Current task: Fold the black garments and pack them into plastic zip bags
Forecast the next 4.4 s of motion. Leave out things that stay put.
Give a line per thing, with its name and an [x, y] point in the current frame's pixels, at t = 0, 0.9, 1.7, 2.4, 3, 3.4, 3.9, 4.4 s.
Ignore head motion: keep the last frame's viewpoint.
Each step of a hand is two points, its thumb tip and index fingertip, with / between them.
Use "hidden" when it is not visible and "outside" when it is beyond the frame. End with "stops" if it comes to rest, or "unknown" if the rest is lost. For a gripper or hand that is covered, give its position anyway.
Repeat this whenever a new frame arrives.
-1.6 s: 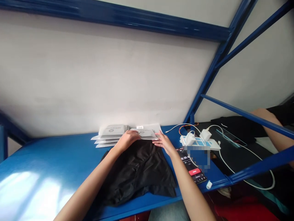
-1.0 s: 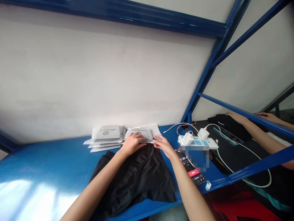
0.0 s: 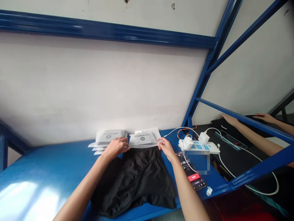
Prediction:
frosted plastic zip bag: [142, 139] [143, 136] [145, 137] [148, 135] stops
black garment: hidden hidden [147, 157] [153, 175] [154, 169] [140, 170] [146, 170] [138, 169]
left hand: [129, 146]/[128, 148] [136, 143]/[137, 143] [133, 143]/[133, 146] [154, 189]/[152, 175] [149, 178]/[150, 173] [122, 173]/[119, 161] [128, 170]/[130, 160] [121, 169]/[122, 160]
right hand: [157, 144]/[158, 141] [150, 142]/[148, 137] [158, 165]/[150, 159] [164, 178]/[158, 168] [163, 174]/[161, 160] [165, 168]/[161, 165] [168, 158]/[165, 159] [157, 168]/[156, 154]

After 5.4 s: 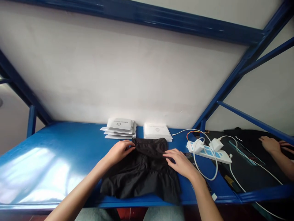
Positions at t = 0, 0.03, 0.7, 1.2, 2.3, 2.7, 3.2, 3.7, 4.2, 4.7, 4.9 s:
frosted plastic zip bag: [120, 124] [120, 124] [120, 124] [120, 124] [122, 126] [125, 127] [143, 144] [147, 154] [147, 154] [145, 155] [144, 157]
black garment: [145, 158] [145, 158] [141, 165] [142, 169] [139, 174] stops
left hand: [135, 148]/[136, 149] [135, 145]/[136, 147] [133, 174]/[135, 157] [128, 161]/[128, 153] [130, 137]/[131, 136] [126, 134]/[126, 135] [122, 144]/[123, 145] [136, 167]/[136, 163] [134, 164]/[136, 164] [131, 164]/[134, 163] [130, 147]/[128, 147]
right hand: [168, 160]/[162, 157] [167, 156]/[162, 154] [152, 174]/[152, 157] [158, 171]/[157, 157] [134, 136]/[132, 136] [138, 136]/[135, 136] [164, 147]/[161, 147] [164, 170]/[161, 163] [165, 169]/[159, 165] [146, 171]/[143, 161] [146, 171]/[142, 164]

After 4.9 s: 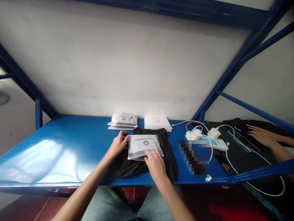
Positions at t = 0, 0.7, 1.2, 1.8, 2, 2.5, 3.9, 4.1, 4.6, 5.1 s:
frosted plastic zip bag: [145, 145] [145, 132] [157, 118] [156, 122] stops
black garment: hidden [158, 174] [162, 172] [151, 146] [152, 145] [157, 147] [145, 147] [146, 149] [145, 153] [146, 152]
left hand: [131, 136]/[130, 136] [136, 122]/[131, 124] [148, 114]/[148, 112] [124, 150]/[126, 143] [136, 150]/[142, 147] [152, 154]/[155, 153] [118, 149]/[117, 139] [127, 151]/[127, 148] [129, 150]/[131, 148] [136, 132]/[138, 125]
right hand: [146, 157]/[143, 150] [170, 182]/[158, 177] [171, 183]/[159, 175] [167, 155]/[153, 154] [170, 151]/[164, 144] [170, 150]/[166, 149] [170, 150]/[171, 145] [169, 153]/[169, 145] [174, 162]/[168, 159] [163, 132]/[159, 125]

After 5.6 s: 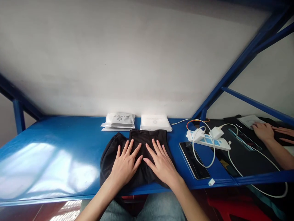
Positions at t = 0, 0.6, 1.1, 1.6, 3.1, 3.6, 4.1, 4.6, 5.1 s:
frosted plastic zip bag: [120, 118] [120, 118] [120, 118] [120, 118] [121, 118] [130, 128] [138, 140] [143, 143] [145, 148]
black garment: [140, 157] [146, 164] stops
left hand: [139, 156]/[141, 143] [140, 158]/[142, 145] [140, 158]/[141, 146] [139, 158]/[140, 146] [127, 129]/[129, 125] [135, 138]/[142, 135] [144, 155]/[149, 153] [129, 152]/[134, 150] [130, 156]/[134, 146]
right hand: [146, 158]/[147, 143] [195, 167]/[198, 154] [201, 174]/[197, 157] [198, 172]/[195, 152] [194, 151]/[191, 142] [169, 157]/[169, 144] [157, 157]/[153, 157] [164, 158]/[163, 163] [165, 163]/[162, 158]

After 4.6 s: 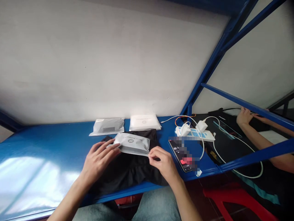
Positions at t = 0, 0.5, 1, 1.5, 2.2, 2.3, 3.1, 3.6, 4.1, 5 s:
frosted plastic zip bag: [132, 144] [135, 148] [137, 142] [137, 144] [143, 123] stops
black garment: hidden hidden hidden hidden [136, 164] [134, 164] [148, 164] [147, 168] [125, 165] [132, 164]
left hand: [116, 154]/[122, 151] [119, 158]/[122, 148] [126, 152]/[129, 151] [126, 134]/[121, 135] [125, 114]/[123, 112] [119, 120]/[118, 118] [151, 174]/[147, 155] [138, 166]/[143, 150] [93, 172]/[84, 160] [118, 156]/[123, 146]
right hand: [152, 156]/[150, 161] [153, 161]/[150, 157] [134, 157]/[131, 144] [135, 167]/[125, 156] [139, 187]/[129, 168] [143, 183]/[133, 163] [163, 164]/[153, 154] [145, 181]/[151, 153] [146, 175]/[144, 163] [153, 165]/[151, 151]

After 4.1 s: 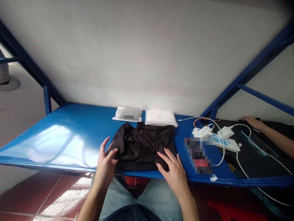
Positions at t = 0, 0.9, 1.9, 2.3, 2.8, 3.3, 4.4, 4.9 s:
frosted zip bag with white sticker: [128, 114] [128, 114] [128, 114] [128, 114] [128, 114] [128, 114] [144, 129] [144, 126]
black garment: [142, 149] [149, 150] [145, 150] [149, 148] [147, 147] [144, 149] [143, 153] [143, 153]
left hand: [116, 147]/[108, 136] [136, 140]/[141, 132] [128, 169]/[131, 164] [142, 121]/[143, 119] [138, 144]/[140, 132] [117, 129]/[119, 126] [140, 137]/[141, 136] [147, 137]/[146, 139]
right hand: [158, 163]/[157, 153] [166, 157]/[166, 143] [181, 175]/[175, 171] [174, 127]/[170, 124] [159, 147]/[162, 135] [165, 146]/[169, 134] [159, 138]/[156, 139] [160, 139]/[157, 140]

